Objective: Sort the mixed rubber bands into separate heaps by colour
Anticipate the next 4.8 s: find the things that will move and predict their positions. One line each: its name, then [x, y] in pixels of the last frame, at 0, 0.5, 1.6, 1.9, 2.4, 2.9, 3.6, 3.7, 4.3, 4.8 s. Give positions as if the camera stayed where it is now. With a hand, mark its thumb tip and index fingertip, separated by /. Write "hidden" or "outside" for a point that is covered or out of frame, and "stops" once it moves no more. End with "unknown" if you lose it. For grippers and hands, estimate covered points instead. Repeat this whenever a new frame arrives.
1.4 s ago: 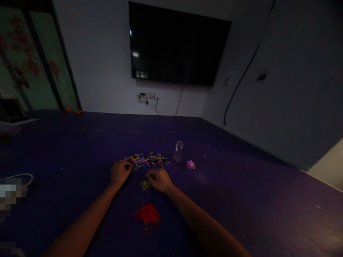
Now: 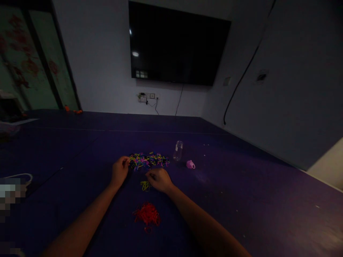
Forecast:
yellow rubber band: hidden hidden [131, 160] [147, 173] [148, 171] [146, 179] hidden hidden hidden hidden
yellow rubber band: hidden hidden hidden hidden hidden hidden hidden hidden [129, 160] [149, 166]
left hand: [129, 160]/[131, 161] [132, 165]/[135, 162] [131, 162]/[133, 159] [145, 177]/[146, 174] [146, 180]/[146, 176] [128, 162]/[128, 163] [130, 166]/[134, 165] [130, 166]/[136, 165] [127, 162]/[132, 161] [142, 172]/[149, 166]
right hand: [150, 178]/[145, 178] [149, 178]/[145, 178] [150, 176]/[145, 178] [153, 169]/[149, 170] [151, 171]/[147, 172] [146, 179]/[145, 177] [147, 175]/[146, 177] [147, 175]/[147, 178] [147, 174]/[148, 178] [150, 168]/[147, 172]

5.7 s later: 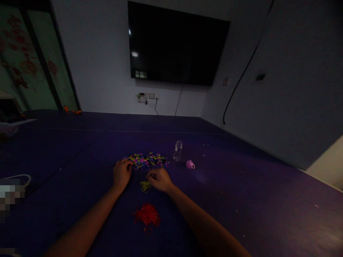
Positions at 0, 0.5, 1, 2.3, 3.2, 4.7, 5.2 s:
left hand: [129, 167]/[133, 166] [132, 163]/[134, 160] [134, 165]/[137, 165] [137, 166]/[143, 162] [139, 174]/[152, 169] [141, 171]/[145, 168] [141, 172]/[150, 167]
right hand: [149, 179]/[145, 181] [147, 174]/[149, 181] [148, 172]/[148, 179] [150, 170]/[147, 171] [151, 168]/[149, 170] [148, 179]/[146, 180] [152, 168]/[149, 164]

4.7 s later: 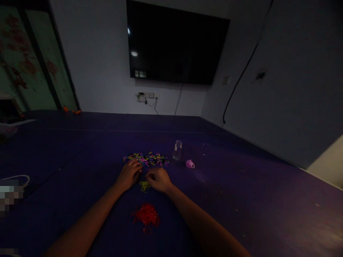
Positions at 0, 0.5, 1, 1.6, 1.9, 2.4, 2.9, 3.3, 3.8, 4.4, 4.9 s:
yellow rubber band: hidden hidden [150, 167] [147, 180] hidden hidden hidden hidden hidden hidden hidden
left hand: [140, 171]/[144, 168] [140, 172]/[149, 167] [139, 172]/[150, 168] [133, 169]/[138, 170] [129, 167]/[134, 167] [130, 168]/[135, 168] [129, 169]/[138, 165] [129, 168]/[137, 163] [132, 164]/[136, 161] [136, 166]/[138, 166] [140, 170]/[141, 166]
right hand: [148, 179]/[146, 180] [152, 168]/[148, 163] [152, 169]/[149, 170] [148, 179]/[146, 180] [156, 169]/[152, 168] [154, 171]/[151, 168] [154, 171]/[150, 168] [153, 171]/[150, 167] [154, 171]/[150, 168] [154, 171]/[150, 167] [146, 176]/[140, 170]

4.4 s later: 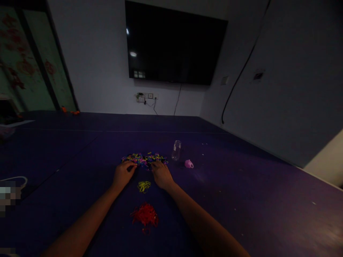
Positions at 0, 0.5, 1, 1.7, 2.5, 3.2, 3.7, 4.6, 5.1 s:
yellow rubber band: [137, 165] [140, 167] [140, 171] [144, 178] hidden hidden hidden hidden hidden
yellow rubber band: hidden hidden hidden hidden hidden hidden [156, 166] [146, 180] hidden
left hand: [136, 166]/[137, 167] [140, 171]/[140, 167] [141, 171]/[143, 171] [140, 170]/[140, 172] [134, 163]/[138, 170] [134, 162]/[138, 170] [135, 162]/[139, 170] [135, 162]/[138, 170] [138, 164]/[138, 170]
right hand: [153, 171]/[149, 167] [145, 176]/[139, 170] [144, 178]/[137, 173] [146, 176]/[140, 178] [157, 169]/[157, 171] [161, 170]/[161, 169] [157, 168]/[153, 168] [145, 177]/[144, 185] [147, 171]/[145, 179]

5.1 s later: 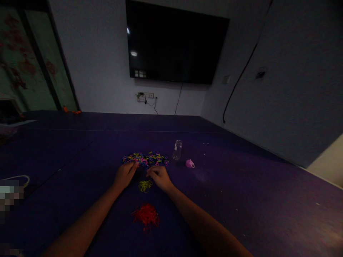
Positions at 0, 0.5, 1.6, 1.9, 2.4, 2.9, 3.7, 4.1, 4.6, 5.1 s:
left hand: [138, 164]/[139, 169] [145, 174]/[149, 170] [141, 169]/[144, 165] [144, 174]/[147, 172] [142, 171]/[145, 168] [143, 173]/[149, 170] [142, 173]/[148, 169] [142, 173]/[148, 170] [141, 169]/[143, 168] [140, 168]/[141, 164]
right hand: [148, 171]/[145, 179] [157, 166]/[155, 169] [152, 171]/[149, 166] [153, 170]/[150, 168] [153, 170]/[150, 168] [152, 172]/[148, 170] [148, 175]/[144, 171] [149, 174]/[145, 170] [149, 175]/[144, 176] [148, 181]/[144, 181]

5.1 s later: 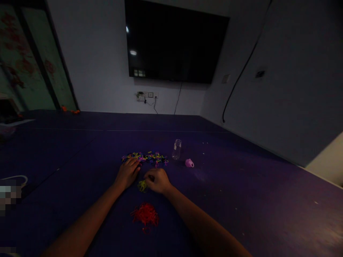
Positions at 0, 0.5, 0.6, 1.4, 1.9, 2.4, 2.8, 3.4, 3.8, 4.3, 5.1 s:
right hand: [147, 181]/[143, 181] [151, 164]/[150, 166] [151, 162]/[149, 163] [149, 165]/[143, 162] [150, 165]/[144, 165] [150, 163]/[146, 165] [148, 166]/[143, 166] [149, 166]/[144, 166] [147, 167]/[142, 166] [146, 168]/[142, 168] [148, 168]/[143, 169]

